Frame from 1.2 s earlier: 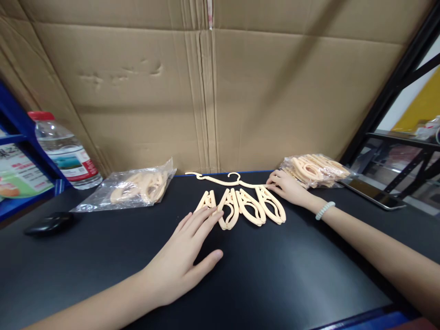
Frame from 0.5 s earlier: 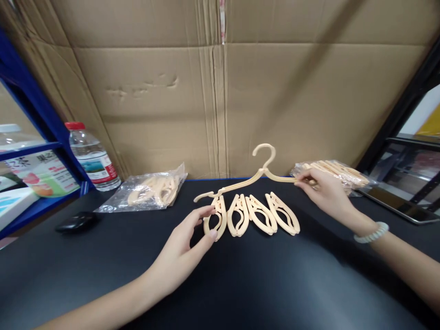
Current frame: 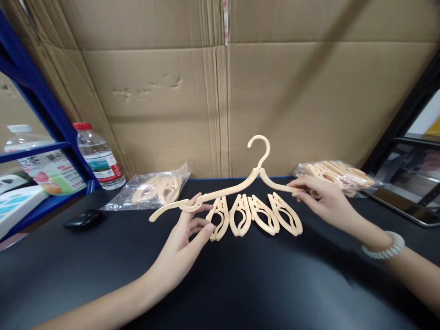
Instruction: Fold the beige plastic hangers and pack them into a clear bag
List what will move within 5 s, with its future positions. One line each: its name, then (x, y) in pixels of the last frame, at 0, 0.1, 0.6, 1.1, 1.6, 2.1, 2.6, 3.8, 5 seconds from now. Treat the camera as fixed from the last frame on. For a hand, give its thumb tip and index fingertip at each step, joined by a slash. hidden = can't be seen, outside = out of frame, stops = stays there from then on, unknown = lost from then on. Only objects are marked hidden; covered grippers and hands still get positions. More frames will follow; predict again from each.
beige folding plastic hanger: (257, 173) (253, 181) (252, 194) (244, 200) (246, 201) (242, 200) (243, 250) (246, 261) (195, 219)
left hand: (211, 220)/(207, 202) (211, 220)/(208, 203) (214, 219)/(203, 197) (216, 222)/(213, 203) (215, 220)/(216, 208) (213, 216)/(210, 204) (229, 233)/(225, 228) (238, 245)/(236, 241) (199, 204)/(194, 198)
right hand: (295, 190)/(289, 189) (295, 191)/(287, 192) (296, 197)/(290, 199) (290, 203)/(282, 202) (295, 194)/(290, 193) (288, 202)/(282, 190) (273, 231)/(277, 209) (263, 304)/(254, 280) (287, 206)/(289, 211)

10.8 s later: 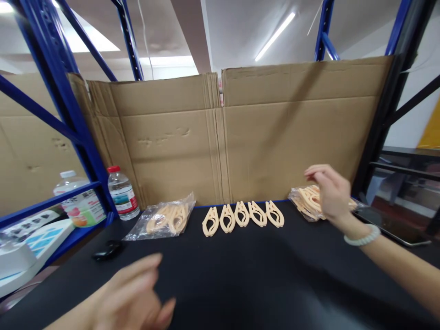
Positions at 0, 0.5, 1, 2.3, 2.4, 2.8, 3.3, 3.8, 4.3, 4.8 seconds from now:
beige folding plastic hanger: (274, 214) (274, 214) (274, 214) (277, 214) (284, 219) (292, 233) (271, 233) (261, 279) (262, 273) (260, 260)
clear plastic bag: (162, 220) (160, 220) (249, 265) stops
right hand: (317, 172)/(309, 175) (264, 221)/(262, 227) (275, 225)/(272, 227) (296, 219)/(269, 212) (299, 223)/(275, 216) (305, 238)/(288, 231) (281, 239)/(270, 236) (273, 315)/(267, 315) (265, 315)/(258, 278) (264, 295)/(268, 297)

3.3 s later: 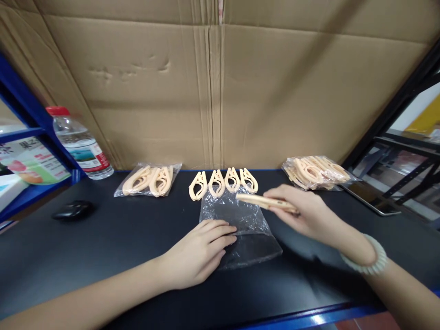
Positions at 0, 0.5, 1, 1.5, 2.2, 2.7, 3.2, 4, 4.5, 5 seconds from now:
beige folding plastic hanger: (267, 203) (251, 248) (251, 240) (249, 227) (247, 211) stops
beige folding plastic hanger: (249, 181) (249, 181) (249, 181) (249, 181) (249, 181) (260, 187) (295, 220) (225, 208) (232, 220) (232, 220)
beige folding plastic hanger: (232, 180) (232, 180) (232, 180) (232, 180) (232, 180) (232, 180) (232, 180) (232, 180) (231, 181) (261, 187)
clear plastic bag: (237, 227) (235, 226) (235, 227) (235, 227) (241, 230) (241, 231) (239, 230) (233, 224) (241, 230) (245, 239)
left hand: (222, 252)/(240, 243) (222, 251)/(243, 231) (222, 252)/(243, 230) (222, 252)/(243, 231) (223, 254)/(246, 236) (222, 256)/(245, 237) (222, 255)/(245, 235) (221, 253)/(240, 229) (221, 256)/(243, 236) (223, 267)/(249, 248)
right hand: (276, 209)/(265, 205) (260, 280)/(253, 277) (249, 276)/(245, 243) (250, 259)/(253, 259) (262, 198)/(256, 202) (266, 184)/(257, 182) (324, 236)/(307, 232) (228, 251)/(230, 247) (243, 176)/(225, 177) (271, 191)/(263, 187)

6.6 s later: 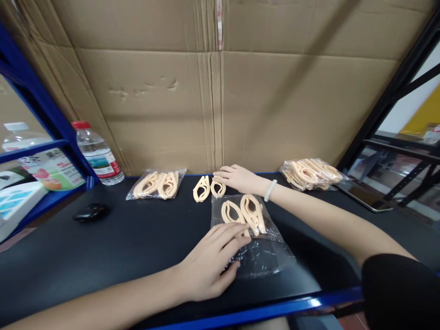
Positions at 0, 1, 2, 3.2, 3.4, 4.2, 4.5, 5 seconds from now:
beige folding plastic hanger: (201, 189) (201, 189) (200, 191) (271, 276) (258, 235) (248, 213) (247, 216) hidden
beige folding plastic hanger: (218, 187) (291, 267) (229, 216) (229, 216) (229, 216) (229, 216) (229, 216) hidden
clear plastic bag: (250, 233) (246, 232) (247, 237) (249, 239) (244, 236) (238, 228) (244, 237) (243, 225)
left hand: (233, 262)/(255, 242) (229, 254)/(247, 244) (229, 257)/(245, 250) (232, 259)/(255, 239) (233, 257)/(254, 236) (231, 258)/(251, 234) (211, 249)/(228, 249) (219, 252)/(220, 261)
right hand: (228, 181)/(215, 181) (339, 310)/(312, 294) (214, 186)/(197, 185) (291, 324)/(264, 297) (258, 265)/(250, 252) (248, 231)/(240, 225) (289, 235)/(272, 233) (283, 240)/(287, 246)

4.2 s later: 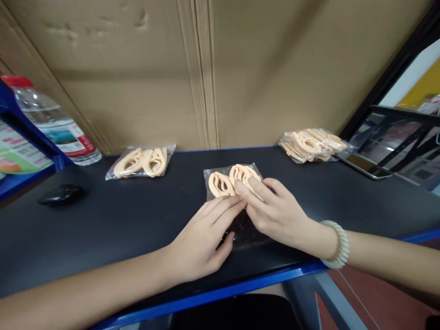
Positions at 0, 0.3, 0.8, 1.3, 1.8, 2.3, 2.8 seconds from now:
clear plastic bag: (235, 200) (244, 208) (242, 197) (234, 195) (234, 197) (226, 212) (209, 244)
left hand: (229, 231)/(250, 205) (204, 224)/(225, 222) (214, 227)/(216, 236) (203, 210)/(207, 211) (206, 231)/(211, 227) unknown
right hand: (247, 202)/(238, 197) (295, 203)/(276, 201) (287, 209)/(291, 214) (265, 198)/(270, 189) (271, 205)/(262, 214) unknown

